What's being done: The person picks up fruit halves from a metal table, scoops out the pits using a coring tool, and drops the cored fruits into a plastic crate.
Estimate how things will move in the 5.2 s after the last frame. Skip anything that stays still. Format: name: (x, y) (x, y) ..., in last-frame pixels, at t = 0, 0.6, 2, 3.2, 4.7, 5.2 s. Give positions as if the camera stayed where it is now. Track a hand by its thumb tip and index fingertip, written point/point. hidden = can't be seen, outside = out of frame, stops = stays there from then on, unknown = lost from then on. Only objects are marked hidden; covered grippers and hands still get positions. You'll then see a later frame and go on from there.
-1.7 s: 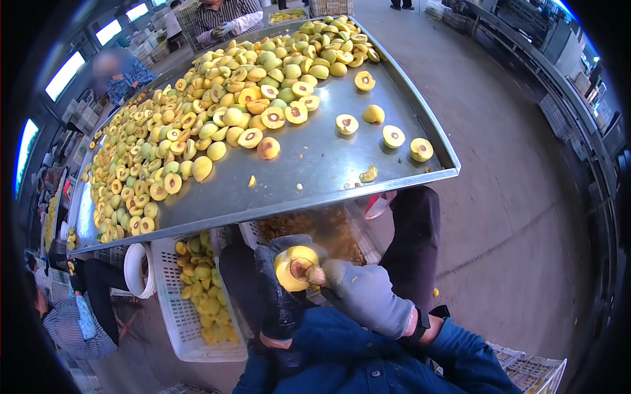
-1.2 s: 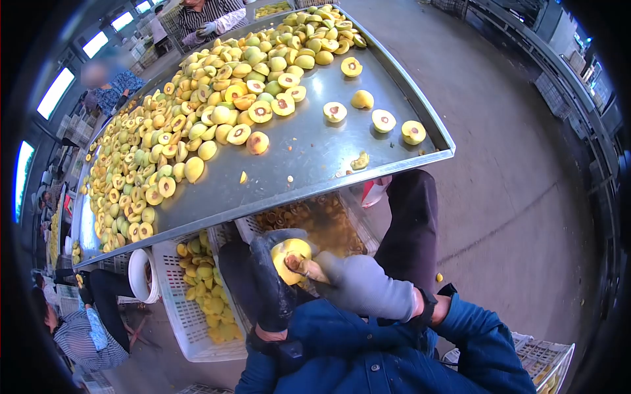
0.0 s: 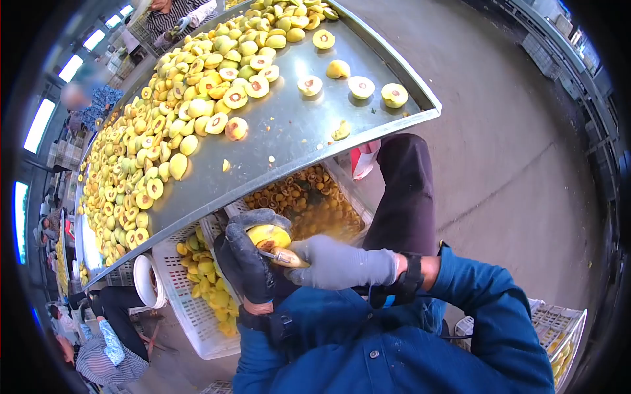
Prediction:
wooden-handled coring tool: (285, 257) (286, 255) (347, 210) (285, 226) (288, 269) (314, 227)
yellow peach half: (310, 86) (310, 86) (311, 82) (261, 216) (271, 252) (231, 223)
left hand: (231, 229)/(265, 221) (237, 230)/(267, 225) (312, 90)/(301, 69) (236, 211)/(259, 192) (227, 235)/(275, 236) (229, 229)/(215, 220)
right hand: (288, 278)/(284, 270) (295, 274)/(295, 267) (343, 217)/(348, 212) (297, 236)/(299, 229) (291, 288)/(288, 286) (319, 232)/(326, 227)

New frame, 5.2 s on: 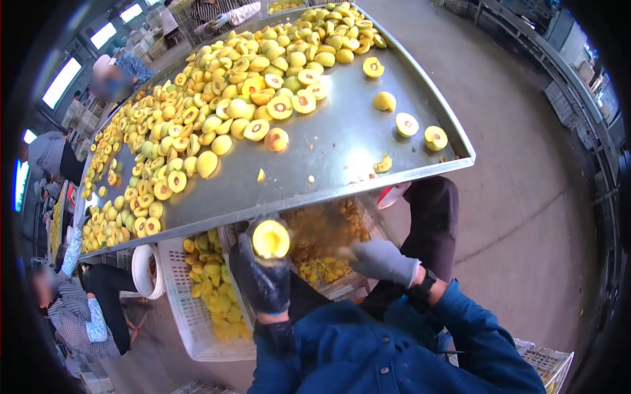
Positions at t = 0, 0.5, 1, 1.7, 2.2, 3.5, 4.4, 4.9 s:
wooden-handled coring tool: (345, 253) (414, 232) (428, 225) (348, 252) (332, 265) (333, 266) (331, 264) (324, 262)
yellow peach half: (406, 125) (406, 125) (409, 128) (319, 240) (315, 257) (328, 250) (319, 248) (312, 246)
left hand: (266, 245)/(252, 233) (293, 183)/(283, 165) (414, 142)/(408, 111) (308, 232)/(314, 214) (277, 243)/(315, 234) (305, 229)/(335, 228) (279, 231)/(316, 233) (277, 234)/(302, 225)
right hand: (349, 259)/(356, 255) (401, 238)/(408, 229) (419, 226)/(421, 219) (342, 265)/(349, 253) (340, 275)/(339, 267) (334, 288)/(335, 274) (332, 279)/(339, 279) (329, 278)/(331, 277)

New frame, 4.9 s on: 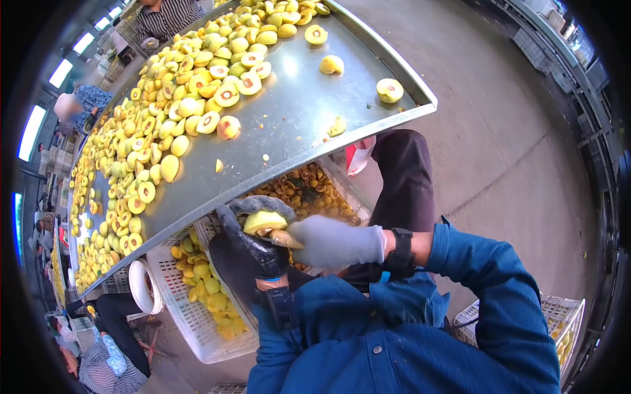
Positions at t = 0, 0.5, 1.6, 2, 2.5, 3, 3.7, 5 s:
wooden-handled coring tool: (283, 238) (276, 241) hidden hidden (319, 204) (317, 186) hidden hidden
yellow peach half: (264, 224) (262, 222) (247, 226) (223, 232) (221, 291) (222, 284) stops
white plastic crate of peach pits: (306, 199) (306, 199) (303, 220) (290, 225) (269, 224) (276, 222) (302, 229) (321, 250)
left hand: (225, 219)/(249, 204) (232, 215)/(251, 206) (249, 220)/(232, 215) (208, 247)/(208, 230) (204, 298)/(210, 276) (204, 292)/(211, 270) (204, 289)/(212, 272) (202, 286)/(214, 271)
right hand: (291, 254)/(295, 252) (284, 259)/(285, 255) (300, 204)/(299, 198) (296, 207)/(298, 198) (327, 209)/(331, 208) (322, 187)/(334, 192) (307, 215)/(305, 212) (314, 195)/(308, 190)

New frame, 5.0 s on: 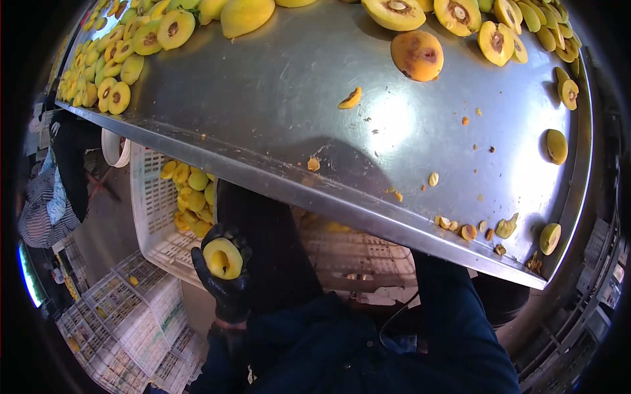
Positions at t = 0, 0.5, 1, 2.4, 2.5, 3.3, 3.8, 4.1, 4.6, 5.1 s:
wooden-handled coring tool: hidden hidden (394, 251) (481, 299) (517, 308) (375, 383) outside (359, 375) (360, 382) (359, 393)
yellow peach half: (223, 259) (222, 261) (170, 263) hidden hidden hidden hidden hidden hidden hidden
yellow peach half: (457, 14) (457, 14) (457, 14) (501, 90) (526, 157) (344, 382) (350, 385) (351, 388) outside outside
white plastic crate of peach pits: (347, 246) (349, 220) (381, 237) stops
left hand: (191, 251)/(217, 226) (193, 255)/(217, 230) (159, 266)/(163, 250) (514, 112)/(517, 76) (539, 187)/(548, 139) outside/(356, 378) outside/(370, 383) outside/(370, 386) outside outside
right hand: (389, 182)/(387, 169) (392, 201)/(390, 181) (389, 267)/(390, 246) (465, 311)/(477, 297) (500, 318)/(508, 302) (368, 387)/(389, 385) (364, 393)/outside (376, 368)/(359, 384) (372, 382)/(381, 382) (369, 391)/(381, 390)

